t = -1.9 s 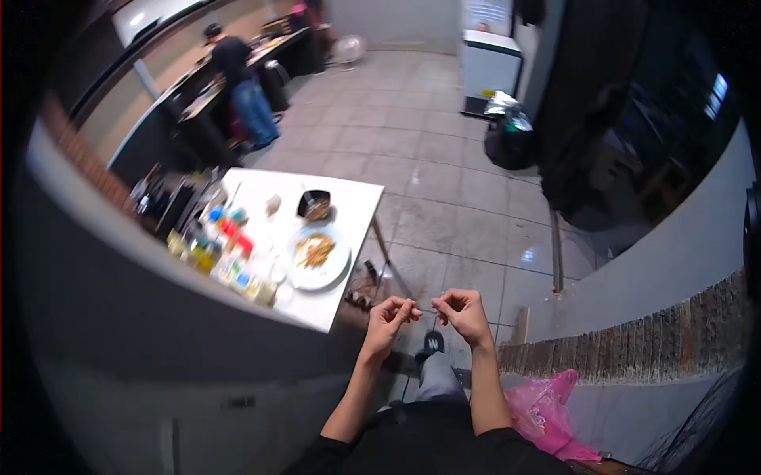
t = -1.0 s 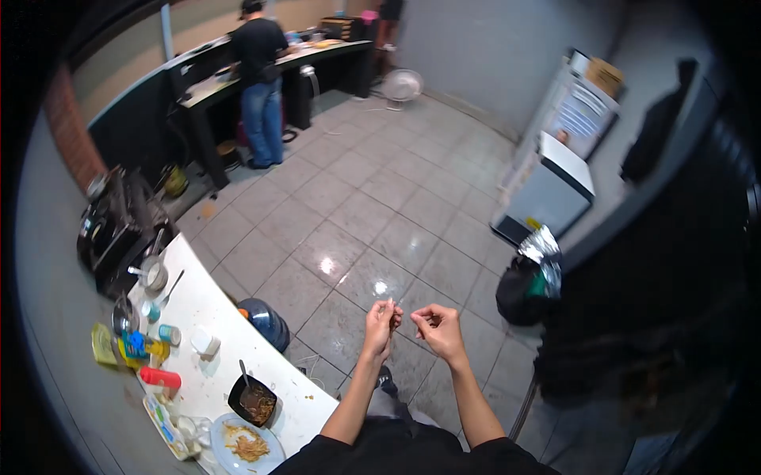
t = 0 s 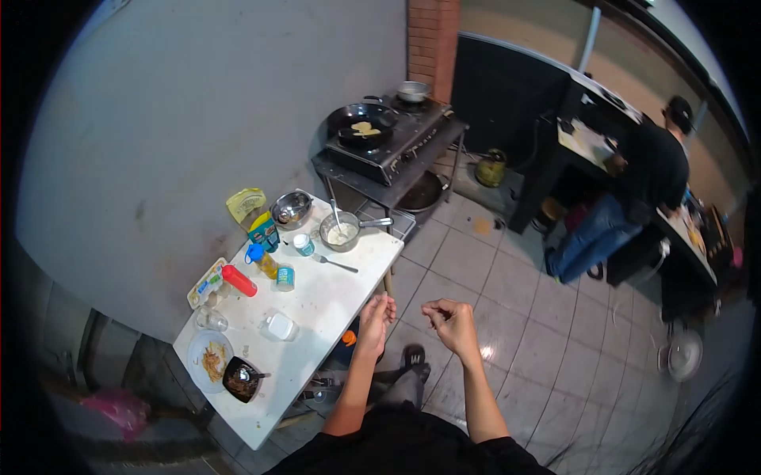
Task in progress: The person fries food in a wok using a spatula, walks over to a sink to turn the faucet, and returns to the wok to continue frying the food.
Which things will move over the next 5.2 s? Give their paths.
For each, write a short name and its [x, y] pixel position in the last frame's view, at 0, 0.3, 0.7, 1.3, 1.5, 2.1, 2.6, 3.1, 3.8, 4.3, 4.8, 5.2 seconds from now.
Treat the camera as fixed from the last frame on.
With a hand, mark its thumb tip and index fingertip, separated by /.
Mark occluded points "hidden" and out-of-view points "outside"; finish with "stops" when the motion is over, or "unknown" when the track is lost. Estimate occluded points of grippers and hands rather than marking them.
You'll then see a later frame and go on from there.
slotted metal spatula: [395, 120] [395, 120] [395, 120] [395, 120] [397, 119] [396, 96] [385, 90] [383, 91] [380, 105] stops
left hand: [384, 296]/[390, 302] [434, 217]/[438, 222] [399, 161]/[401, 166] [354, 124]/[348, 129] [351, 127]/[344, 133] [344, 133]/[337, 137] [349, 137]/[341, 143] stops
right hand: [428, 308]/[425, 305] [466, 216]/[464, 214] [447, 146]/[446, 150] [418, 120]/[410, 115] [418, 124]/[412, 120] [422, 105]/[417, 101] [399, 94]/[399, 97] [386, 88]/[389, 92] [385, 103]/[387, 107] [383, 113]/[389, 116] stops

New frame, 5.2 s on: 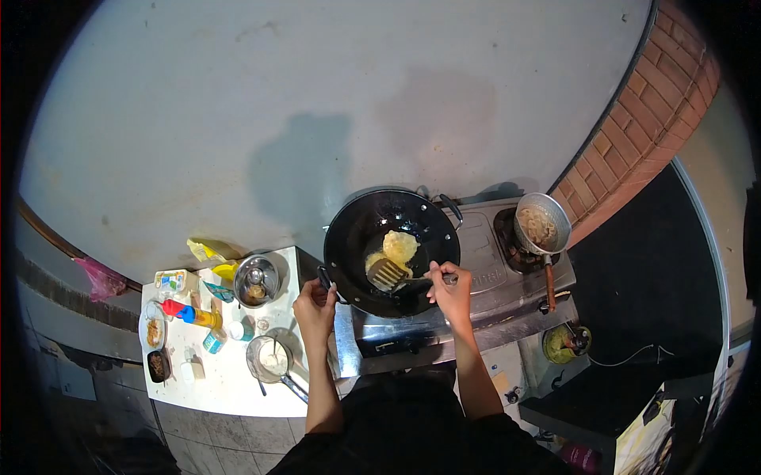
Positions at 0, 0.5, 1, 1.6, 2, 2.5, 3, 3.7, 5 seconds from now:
slotted metal spatula: [404, 280] [410, 275] [415, 280] [415, 279] [426, 253] [415, 253] [416, 255] [417, 254] [435, 251]
right hand: [433, 263]/[431, 280] [450, 259]/[441, 271] [444, 261]/[436, 276] [440, 263]/[435, 277] [453, 241]/[445, 253] [435, 246]/[432, 256] [435, 246]/[436, 260] [439, 244]/[439, 258] [446, 243]/[446, 254]

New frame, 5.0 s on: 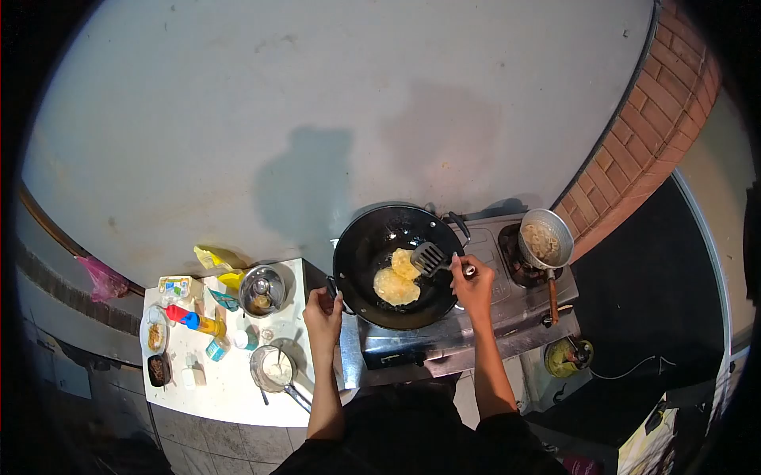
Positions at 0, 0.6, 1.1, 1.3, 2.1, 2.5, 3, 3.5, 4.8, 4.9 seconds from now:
slotted metal spatula: [442, 265] [430, 267] [432, 261] [439, 252] [441, 245] [441, 256] [433, 265] [440, 267] [427, 267] [428, 266]
small round fritter: [404, 264] [404, 264] [404, 264] [404, 264] [411, 258] [408, 261] [397, 258] [408, 257] [398, 251] [402, 248]
right hand: [454, 257]/[453, 268] [441, 259]/[444, 269] [451, 257]/[450, 263] [463, 250]/[462, 253] [437, 242]/[445, 241] [445, 246]/[451, 251] [448, 250]/[446, 258] [461, 244]/[457, 255] [465, 238]/[452, 256] [473, 238]/[459, 254]

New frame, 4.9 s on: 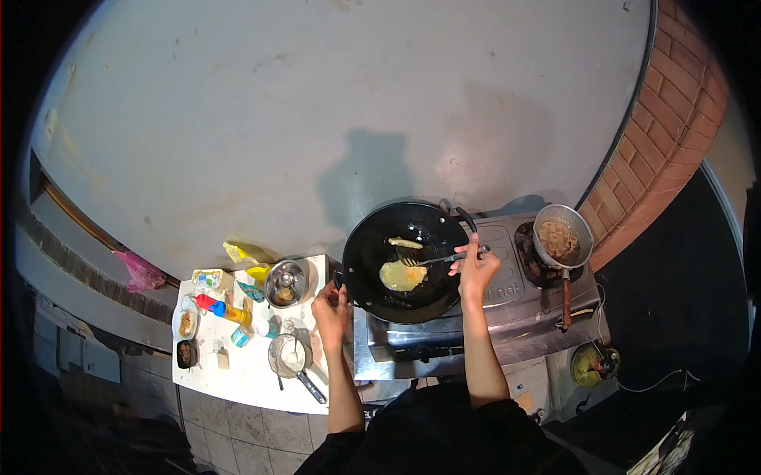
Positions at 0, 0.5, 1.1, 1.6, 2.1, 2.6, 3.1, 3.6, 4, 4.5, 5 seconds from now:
slotted metal spatula: [428, 261] [433, 256] [424, 225] [412, 228] [424, 240] [430, 233] [436, 239] [431, 261] [440, 249] stops
small round fritter: [405, 243] [407, 243] [407, 243] [407, 243] [411, 259] [411, 258] [411, 258] [411, 258] [411, 258] [411, 258] [405, 252]
right hand: [473, 234]/[461, 250] [486, 228]/[474, 243] [433, 228]/[434, 223] [423, 240]/[420, 233] [433, 255]/[430, 249] [441, 246]/[438, 238] [450, 241]/[450, 238] [434, 244]/[444, 249] [451, 233]/[459, 240] [437, 238]/[445, 238] [442, 245]/[449, 243]

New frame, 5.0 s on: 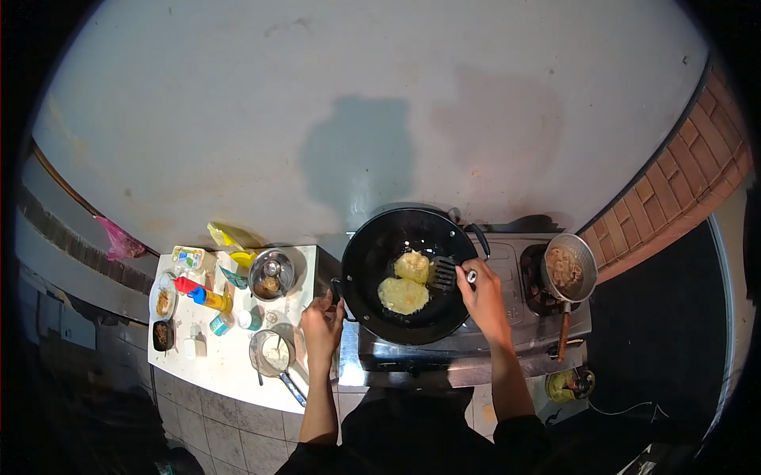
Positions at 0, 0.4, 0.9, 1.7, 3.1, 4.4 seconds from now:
slotted metal spatula: [453, 274] [431, 270] [441, 265] [448, 273] [433, 264] [452, 278]
small round fritter: [413, 267] [386, 265] [394, 263] [401, 265] [392, 260] [421, 254]
right hand: [459, 271]/[466, 270] [454, 262]/[453, 267] [463, 254]/[462, 258] [461, 265]/[465, 267] [465, 248]/[457, 254] [516, 263]/[495, 279]

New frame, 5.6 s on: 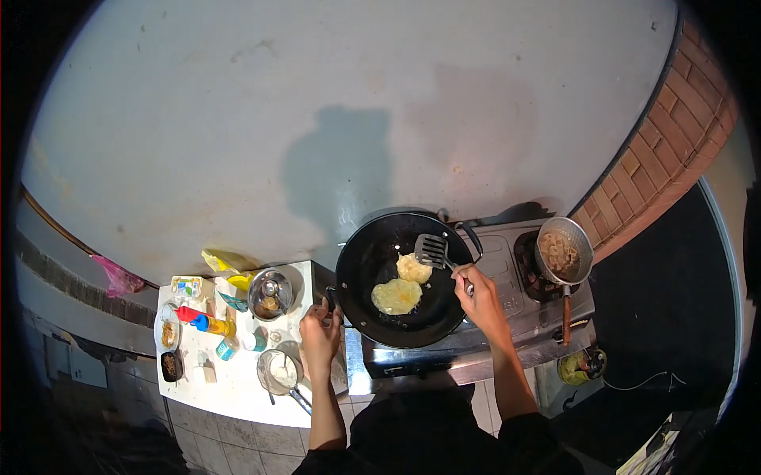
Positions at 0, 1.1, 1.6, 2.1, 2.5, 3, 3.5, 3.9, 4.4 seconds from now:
slotted metal spatula: [445, 261] [426, 284] [417, 300] [430, 302] [432, 306] [444, 310] [421, 306] stops
right hand: [456, 280]/[463, 277] [442, 297]/[448, 295] [422, 304]/[427, 301] [445, 301]/[448, 299] [457, 300]/[456, 305] [475, 310]/[470, 313] [451, 298]/[447, 302] [437, 296]/[443, 307] [435, 301]/[436, 311]

